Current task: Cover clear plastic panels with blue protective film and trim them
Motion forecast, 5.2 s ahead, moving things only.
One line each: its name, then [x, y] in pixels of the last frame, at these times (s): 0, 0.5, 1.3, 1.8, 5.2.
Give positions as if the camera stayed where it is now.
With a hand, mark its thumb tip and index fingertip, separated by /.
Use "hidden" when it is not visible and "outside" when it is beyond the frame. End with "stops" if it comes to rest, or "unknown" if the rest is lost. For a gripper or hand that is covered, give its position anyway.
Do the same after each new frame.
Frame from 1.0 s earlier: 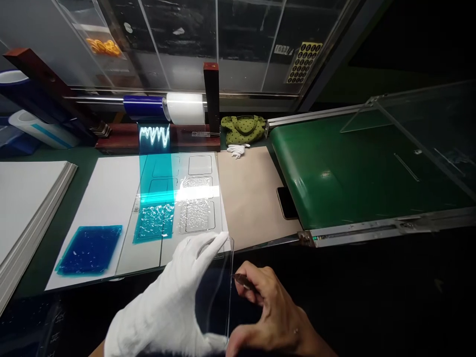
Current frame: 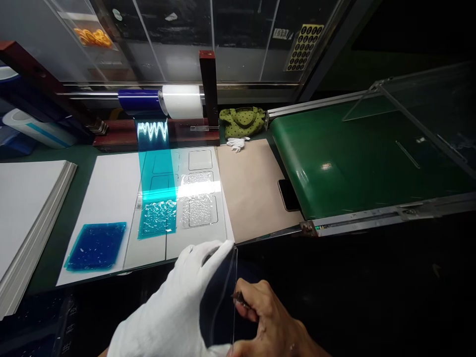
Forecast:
slim metal craft knife: [241, 298] [258, 205] [262, 211] stops
clear plastic panel: [225, 299] [204, 256] [213, 250] [193, 216] [197, 213]
left hand: [231, 343]/[231, 245] [214, 280]/[196, 219] [220, 273]/[200, 211] [202, 226]/[171, 201] [153, 252]/[149, 235]
right hand: outside/[237, 320] [257, 209]/[254, 207] [263, 259]/[267, 246] [196, 258]/[205, 217] [213, 171]/[212, 158]

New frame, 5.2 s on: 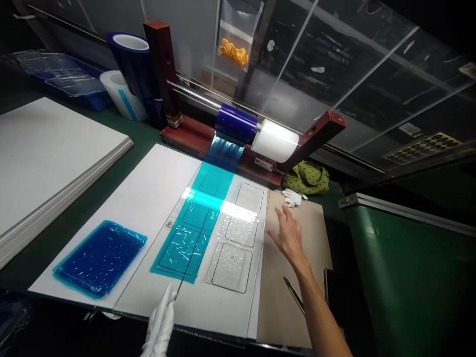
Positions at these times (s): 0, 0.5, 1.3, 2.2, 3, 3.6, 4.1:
slim metal craft knife: [293, 295] [293, 287] [236, 238] [257, 283] [262, 282] [250, 264] [266, 246]
clear plastic panel: [229, 268] [229, 268] [229, 268] [233, 269] [205, 237] [199, 203] [205, 207]
left hand: [173, 325]/[174, 285] [205, 279]/[209, 267] [199, 261]/[214, 241] [212, 277]/[209, 266] [212, 254]/[210, 250] [202, 197]/[194, 198] [212, 200]/[209, 193]
right hand: [271, 228]/[276, 212] [295, 296]/[293, 299] [230, 237]/[226, 242] [265, 288]/[263, 287] [266, 293]/[263, 291] [254, 265]/[252, 268] [261, 236]/[256, 235]

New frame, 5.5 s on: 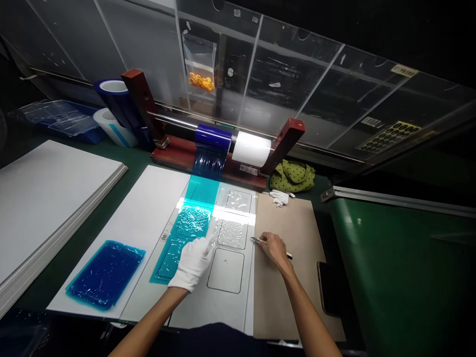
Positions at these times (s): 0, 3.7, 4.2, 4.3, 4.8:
slim metal craft knife: [268, 246] [258, 244] [252, 261] [254, 262] [259, 265]
clear plastic panel: [233, 232] [233, 232] [218, 212] [215, 208] [199, 186]
right hand: [262, 242]/[260, 242] [260, 245]/[256, 243] [246, 258]/[247, 257] [248, 259]/[248, 257] [253, 256]/[253, 255]

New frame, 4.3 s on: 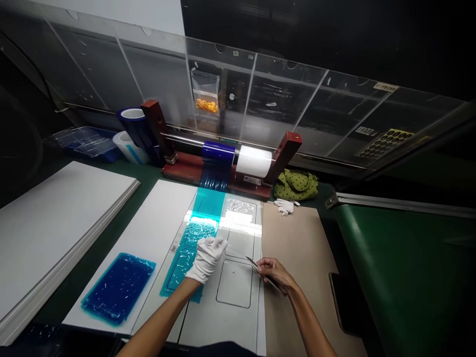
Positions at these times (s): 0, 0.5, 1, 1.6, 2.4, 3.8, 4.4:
slim metal craft knife: [263, 273] [268, 276] [263, 270] [217, 250] [190, 247] [217, 217] [215, 282]
clear plastic panel: [222, 218] [207, 197] [209, 201] stops
right hand: [257, 269]/[257, 268] [262, 266]/[261, 265] [258, 262]/[258, 263] [224, 254]/[212, 247] [196, 248]/[184, 247] [221, 216]/[214, 220] [223, 285]/[218, 283]

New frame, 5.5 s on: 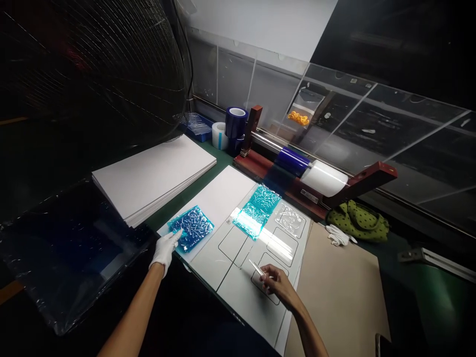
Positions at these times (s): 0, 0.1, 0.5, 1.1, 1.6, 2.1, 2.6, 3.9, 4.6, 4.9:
slim metal craft knife: [258, 270] [261, 268] [269, 253] [257, 247] [262, 259] [264, 262] [270, 263] [294, 268] [313, 274] [329, 284]
clear plastic panel: [251, 220] [251, 220] [251, 220] [246, 220] [199, 231] [191, 227] stops
left hand: [186, 230]/[182, 233] [185, 229]/[182, 234] [214, 247]/[212, 246] [243, 223]/[245, 226] [198, 240]/[193, 240] [182, 234]/[180, 237] [186, 231]/[180, 238] [291, 201]/[287, 198] unknown
right hand: [261, 275]/[261, 274] [265, 272]/[264, 272] [274, 252]/[271, 253] [269, 246]/[267, 247] [268, 263]/[268, 264] [267, 266]/[267, 268] [278, 264]/[276, 265] [311, 265]/[305, 267] [325, 270]/[320, 268] [321, 260]/[309, 256]

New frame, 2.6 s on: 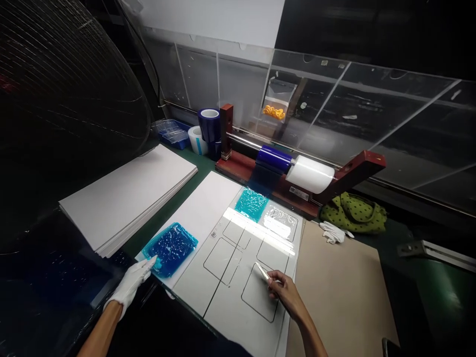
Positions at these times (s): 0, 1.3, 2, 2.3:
slim metal craft knife: [264, 273] [291, 273] [311, 278] [328, 290]
left hand: [161, 257]/[159, 264] [280, 202]/[276, 199] unknown
right hand: [268, 278]/[267, 278] [306, 272]/[301, 274] [321, 276]/[317, 273] [313, 270]/[302, 263]

